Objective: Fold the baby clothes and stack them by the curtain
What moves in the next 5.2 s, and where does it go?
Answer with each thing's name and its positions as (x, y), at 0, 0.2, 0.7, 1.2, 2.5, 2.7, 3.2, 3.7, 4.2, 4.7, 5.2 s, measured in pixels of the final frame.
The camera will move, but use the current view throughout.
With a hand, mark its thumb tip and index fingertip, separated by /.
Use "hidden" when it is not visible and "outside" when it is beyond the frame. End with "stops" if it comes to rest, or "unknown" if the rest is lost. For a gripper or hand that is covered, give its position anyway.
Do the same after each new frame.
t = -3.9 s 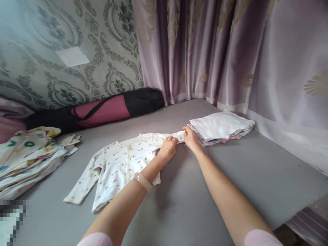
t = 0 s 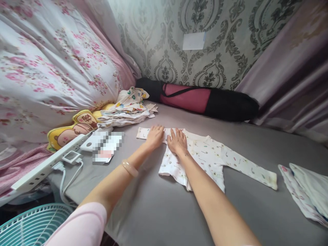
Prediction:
white patterned long-sleeve baby shirt: (193, 157) (193, 157) (195, 156) (188, 158) (194, 163) (193, 163) (193, 162) (194, 158) (193, 155) (195, 149) (194, 149)
left hand: (161, 132)/(162, 129) (167, 137)/(165, 131) (149, 133)/(148, 128) (148, 133)/(145, 127) (164, 168)/(163, 164) (166, 168)/(163, 163) (168, 163)/(162, 163) (169, 158)/(166, 149) (175, 164)/(177, 163) (169, 138)/(166, 139) (172, 150)/(166, 149)
right hand: (169, 136)/(172, 130) (169, 136)/(172, 129) (169, 136)/(172, 129) (179, 132)/(179, 127) (225, 198)/(217, 192) (222, 199)/(219, 186) (225, 187)/(222, 187) (222, 186)/(224, 168) (211, 174)/(200, 170) (231, 160)/(226, 161) (223, 170)/(222, 170)

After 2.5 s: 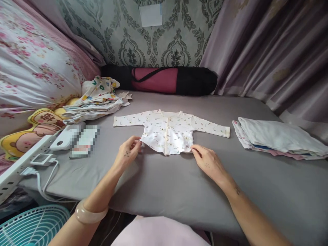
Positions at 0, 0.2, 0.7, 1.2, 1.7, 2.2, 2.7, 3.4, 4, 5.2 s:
white patterned long-sleeve baby shirt: (168, 133) (167, 133) (167, 132) (167, 129) (167, 128) (169, 122) (168, 123) (167, 127) (167, 127) (168, 133)
left hand: (142, 143)/(142, 141) (144, 142)/(142, 140) (146, 138)/(141, 141) (146, 134)/(143, 128) (153, 138)/(156, 138) (145, 119)/(143, 120) (148, 128)/(145, 129) (141, 134)/(142, 132) (144, 130)/(141, 134) (146, 143)/(137, 149)
right hand: (194, 151)/(189, 150) (192, 153)/(191, 145) (193, 143)/(192, 145) (190, 143)/(192, 131) (183, 138)/(174, 138) (197, 124)/(194, 126) (192, 132)/(192, 133) (198, 141)/(195, 141) (194, 137)/(194, 139) (194, 152)/(203, 157)

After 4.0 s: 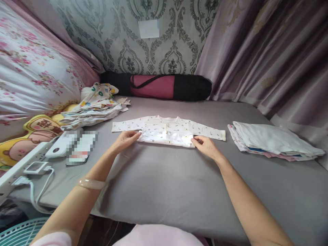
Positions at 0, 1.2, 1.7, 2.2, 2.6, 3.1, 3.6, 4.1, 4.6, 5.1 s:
left hand: (142, 135)/(140, 139) (144, 148)/(136, 154) (151, 151)/(147, 151) (160, 154)/(160, 156) (169, 159)/(169, 162) (143, 151)/(140, 152) (140, 152)/(141, 152) (130, 155)/(133, 154) (135, 151)/(139, 152) (159, 158)/(160, 144)
right hand: (192, 141)/(192, 143) (192, 156)/(201, 161) (184, 147)/(193, 154) (176, 146)/(176, 144) (175, 145)/(171, 145) (179, 148)/(174, 151) (191, 155)/(197, 161) (194, 156)/(195, 156) (187, 155)/(187, 160) (168, 158)/(162, 154)

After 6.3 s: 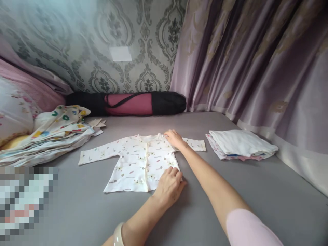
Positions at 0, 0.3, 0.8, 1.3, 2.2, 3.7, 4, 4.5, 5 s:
left hand: (184, 184)/(182, 181) (183, 183)/(181, 184) (185, 184)/(183, 187) (183, 179)/(182, 182) (147, 143)/(147, 145) (173, 144)/(171, 136) (174, 144)/(171, 136) (141, 133)/(144, 136) (147, 143)/(148, 139)
right hand: (167, 137)/(164, 136) (161, 136)/(161, 136) (161, 135)/(161, 135) (183, 133)/(179, 133) (205, 143)/(202, 141) (200, 126)/(200, 127) (176, 125)/(176, 124) (154, 135)/(154, 134) (181, 167)/(183, 174)

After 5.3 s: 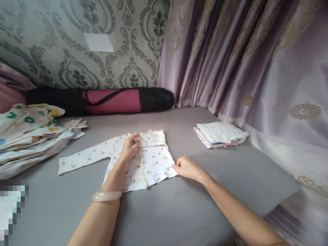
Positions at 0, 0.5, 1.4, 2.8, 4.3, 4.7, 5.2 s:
left hand: (139, 141)/(140, 136) (139, 140)/(141, 136) (134, 142)/(137, 138) (143, 143)/(140, 137) (166, 148)/(162, 138) (166, 147)/(161, 138) (165, 148)/(164, 139)
right hand: (175, 166)/(182, 173) (168, 132)/(163, 132) (163, 131)/(162, 132) (167, 135)/(164, 131) (178, 171)/(177, 172) (178, 173)/(179, 176) (173, 152)/(172, 156)

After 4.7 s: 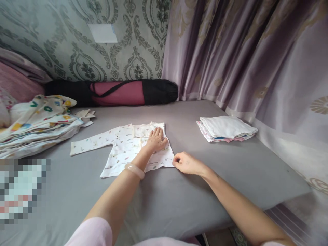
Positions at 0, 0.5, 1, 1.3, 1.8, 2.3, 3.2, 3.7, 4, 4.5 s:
left hand: (166, 139)/(161, 130) (164, 139)/(164, 131) (158, 161)/(152, 148) (156, 163)/(151, 150) (126, 152)/(128, 147) (102, 151)/(105, 150) (71, 133)/(75, 135) (99, 111)/(98, 118) (118, 111)/(120, 116) (117, 135)/(119, 130)
right hand: (174, 163)/(174, 166) (170, 143)/(169, 147) (151, 138)/(152, 130) (151, 139)/(152, 131) (130, 137)/(133, 128) (129, 136)/(133, 130) (116, 135)/(121, 128) (112, 138)/(116, 130) (131, 125)/(128, 123) (141, 127)/(141, 125)

